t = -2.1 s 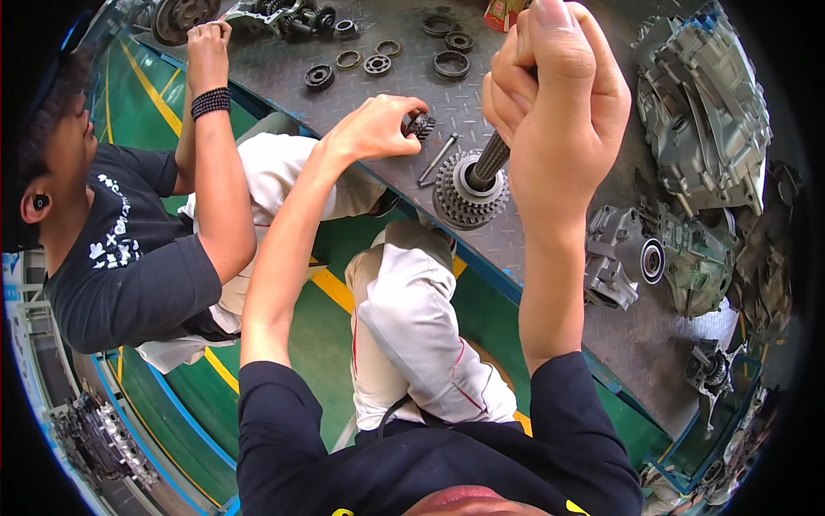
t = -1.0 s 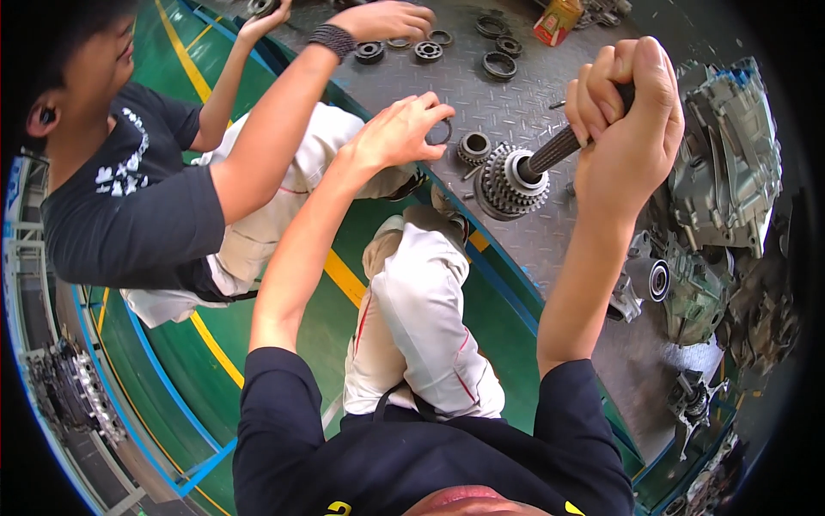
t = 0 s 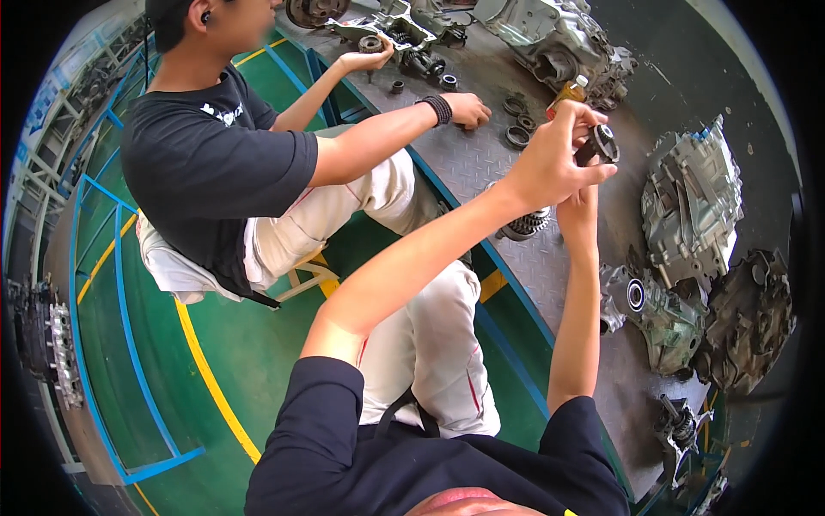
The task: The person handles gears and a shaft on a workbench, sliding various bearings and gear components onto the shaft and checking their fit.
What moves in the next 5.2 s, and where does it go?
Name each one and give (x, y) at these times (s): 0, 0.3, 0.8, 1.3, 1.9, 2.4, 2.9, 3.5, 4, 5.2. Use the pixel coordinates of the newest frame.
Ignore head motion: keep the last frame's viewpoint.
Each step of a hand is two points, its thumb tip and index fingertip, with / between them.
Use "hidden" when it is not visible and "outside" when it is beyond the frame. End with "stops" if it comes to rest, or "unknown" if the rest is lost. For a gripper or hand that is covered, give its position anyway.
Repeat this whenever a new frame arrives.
dark synchronizer ring: (602, 144) (570, 168) (542, 192) (537, 198) (533, 202) (534, 203) (533, 203) (538, 201) (536, 200) (603, 136)
left hand: (613, 177)/(590, 124) (582, 190)/(558, 147) (551, 212)/(546, 174) (542, 215)/(541, 178) (534, 221)/(540, 186) (528, 221)/(543, 192) (528, 221)/(541, 191) (530, 226)/(549, 186) (530, 227)/(548, 174) (613, 159)/(604, 126)
right hand: (558, 164)/(563, 139) (538, 190)/(535, 173) (519, 209)/(544, 184) (514, 215)/(536, 189) (513, 219)/(541, 189) (513, 218)/(542, 189) (519, 229)/(545, 179) (607, 114)/(592, 138) (604, 113)/(590, 143) (565, 179)/(597, 141)

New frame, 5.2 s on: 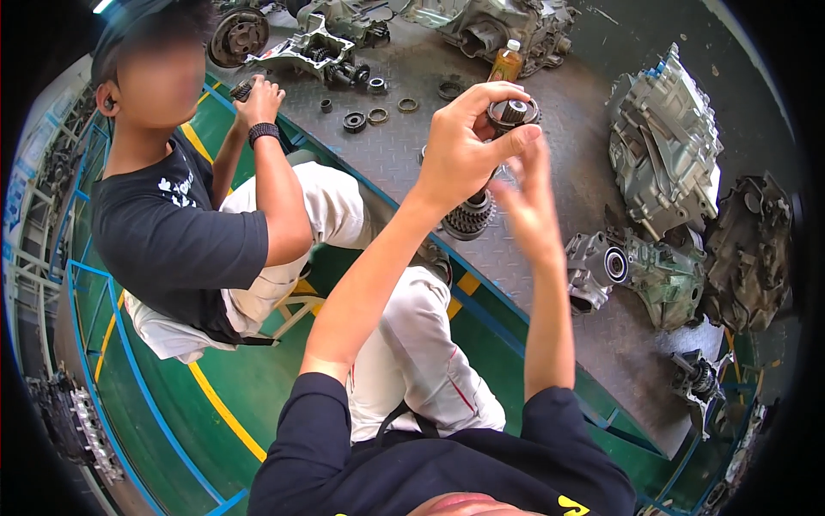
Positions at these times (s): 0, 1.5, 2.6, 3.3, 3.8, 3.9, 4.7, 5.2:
long splined gear shaft: (485, 181) (497, 191) (515, 171) (491, 180) stops
dark synchronizer ring: (513, 114) (397, 145) stops
brass synchronizer ring: (378, 116) (379, 119) (499, 132) (472, 196) (473, 196) (473, 196) (489, 178) (472, 83)
left hand: (539, 133)/(523, 97) (383, 123)/(380, 105) (512, 154)/(528, 90) (461, 217)/(485, 150) (462, 216)/(482, 156) (463, 216)/(484, 158) (480, 201)/(500, 128) (457, 120)/(438, 8)
right hand: (490, 170)/(526, 113) (467, 195)/(465, 192) (453, 216)/(476, 186) (447, 221)/(497, 178) (446, 218)/(494, 178) (447, 219)/(493, 179) (452, 216)/(479, 183) (447, 216)/(478, 185)

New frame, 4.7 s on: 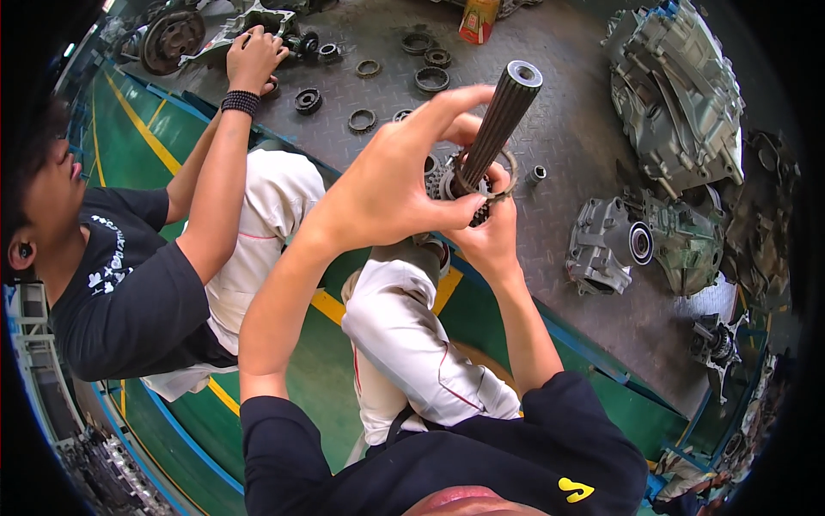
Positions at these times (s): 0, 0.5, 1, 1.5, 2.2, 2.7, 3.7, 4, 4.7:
long splined gear shaft: (483, 152) (480, 149) (503, 152) (514, 161) (493, 154) (487, 144) (473, 141) (473, 152) (477, 156)
brass synchronizer ring: (485, 173) (440, 31) (370, 164) (386, 159) stops
small steel gear with bright rim: (467, 188) (463, 188) (469, 187) (476, 189) (467, 189) (464, 183) (464, 95) (448, 108) (447, 116)
left hand: (473, 202)/(492, 94) (420, 109)/outside (380, 175)/(362, 124) (401, 167)/(386, 130) (433, 231)/(453, 154) (470, 223)/(454, 148) (470, 226)/(452, 153) (471, 231)/(451, 158) (435, 193)/(421, 136)
right hand: (438, 211)/(467, 162) (431, 210)/(465, 163) (433, 209)/(465, 160) (450, 204)/(471, 159) (431, 217)/(462, 164) (442, 210)/(460, 156) (446, 104)/(481, 86) (436, 112)/(454, 98) (517, 127)/(458, 128)

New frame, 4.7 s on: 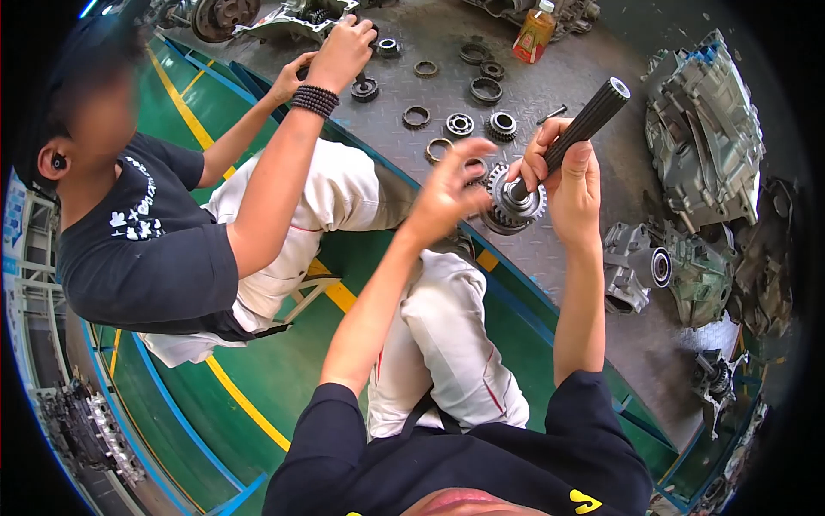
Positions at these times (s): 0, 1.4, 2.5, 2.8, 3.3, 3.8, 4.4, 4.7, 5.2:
long splined gear shaft: (548, 161) (548, 163) (552, 160) (546, 159) (536, 152) (525, 152) (518, 139) (521, 129) (517, 136)
brass synchronizer ring: (438, 151) (477, 168) (476, 170) (457, 162) (470, 58) (640, 77) (554, 118) (516, 167) (509, 179)
small steel gear with collar: (474, 170) (479, 174) (477, 175) (457, 168) (477, 55) (628, 82) (545, 124) (512, 173) (505, 185)
left hand: (494, 192)/(485, 139) (485, 185)/(483, 153) (476, 191)/(476, 152) (468, 182)/(455, 142) (486, 96)/(479, 26) (650, 115)/(667, 67) (559, 156)/(541, 51) (520, 192)/(504, 108) (512, 201)/(502, 148)
right hand: (587, 141)/(531, 134) (542, 162)/(525, 155) (529, 162)/(519, 155) (520, 167)/(516, 161) (509, 170)/(512, 165) (503, 170)/(504, 157) (487, 182)/(510, 154) (482, 197)/(537, 148) (479, 206)/(524, 154)

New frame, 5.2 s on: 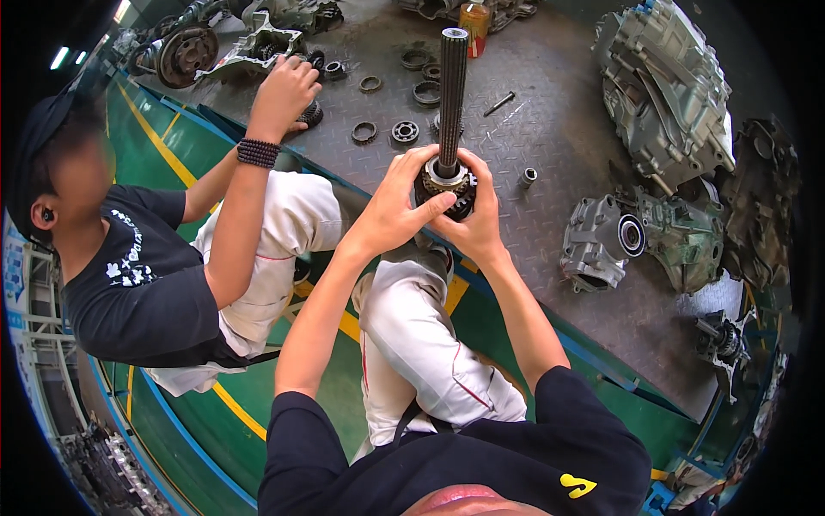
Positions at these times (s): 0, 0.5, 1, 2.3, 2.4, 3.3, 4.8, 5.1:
long splined gear shaft: (450, 133) (461, 146) (451, 160) (469, 190) (466, 188) (462, 143) (434, 139) (429, 135)
brass synchronizer ring: (446, 177) (450, 186) (444, 193) (448, 205) (446, 204) (451, 182) hidden (439, 185)
small steel gear with collar: (446, 183) (450, 191) (443, 199) (446, 207) (444, 206) (450, 188) hidden (440, 195)
thick dark helical gear: (432, 74) (432, 74) (432, 74) (432, 73) (431, 73) (356, 86) (448, 182) (453, 150)
left hand: (450, 198)/(437, 148) (450, 198)/(444, 157) (400, 157)/(403, 154) (436, 92)/(434, 63) (436, 92)/(434, 65) (305, 85)/(386, 71) (448, 210)/(433, 152) (456, 185)/(434, 116)
right hand: (425, 209)/(459, 149) (426, 214)/(458, 159) (421, 218)/(445, 167) (422, 237)/(448, 177) (421, 236)/(447, 178) (429, 210)/(456, 158) (422, 214)/(449, 155) (417, 218)/(447, 158)

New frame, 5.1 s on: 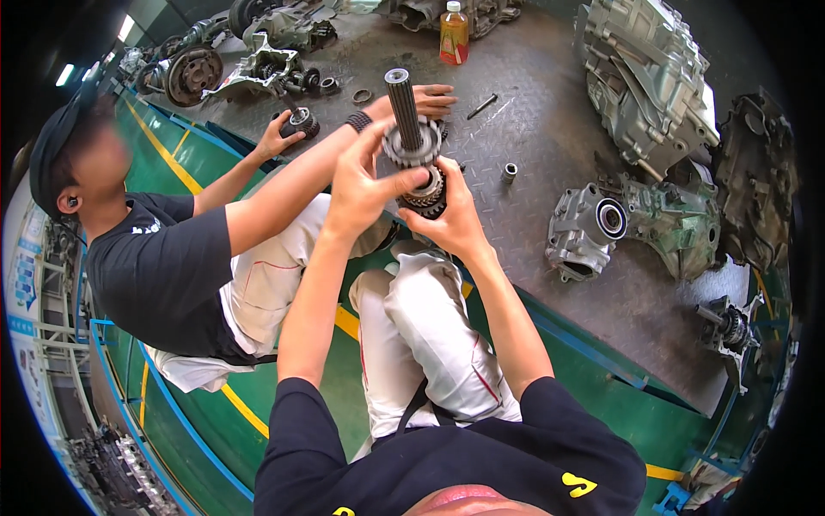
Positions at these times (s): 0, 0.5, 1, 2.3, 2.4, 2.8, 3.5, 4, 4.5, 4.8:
long splined gear shaft: (410, 137) (406, 146) (411, 152) (408, 146) (404, 149) (425, 149) (472, 170) (480, 170) (475, 167) (465, 168)
thick dark helical gear: (411, 142) (343, 56) (384, 78) (421, 178) (417, 182) (425, 183) (441, 194) stops
left hand: (427, 176)/(408, 118) (356, 95)/(363, 41) (388, 107)/(394, 57) (396, 172)/(419, 130) (390, 165)/(409, 124) (342, 149)/(349, 122) (369, 151)/(369, 128) (380, 152)/(378, 126) (370, 157)/(367, 134) (370, 160)/(363, 133)
right hand: (403, 213)/(428, 157) (401, 212)/(427, 154) (402, 212)/(427, 156) (402, 211)/(431, 151) (401, 215)/(429, 152) (406, 215)/(429, 155) (415, 228)/(443, 165) stops

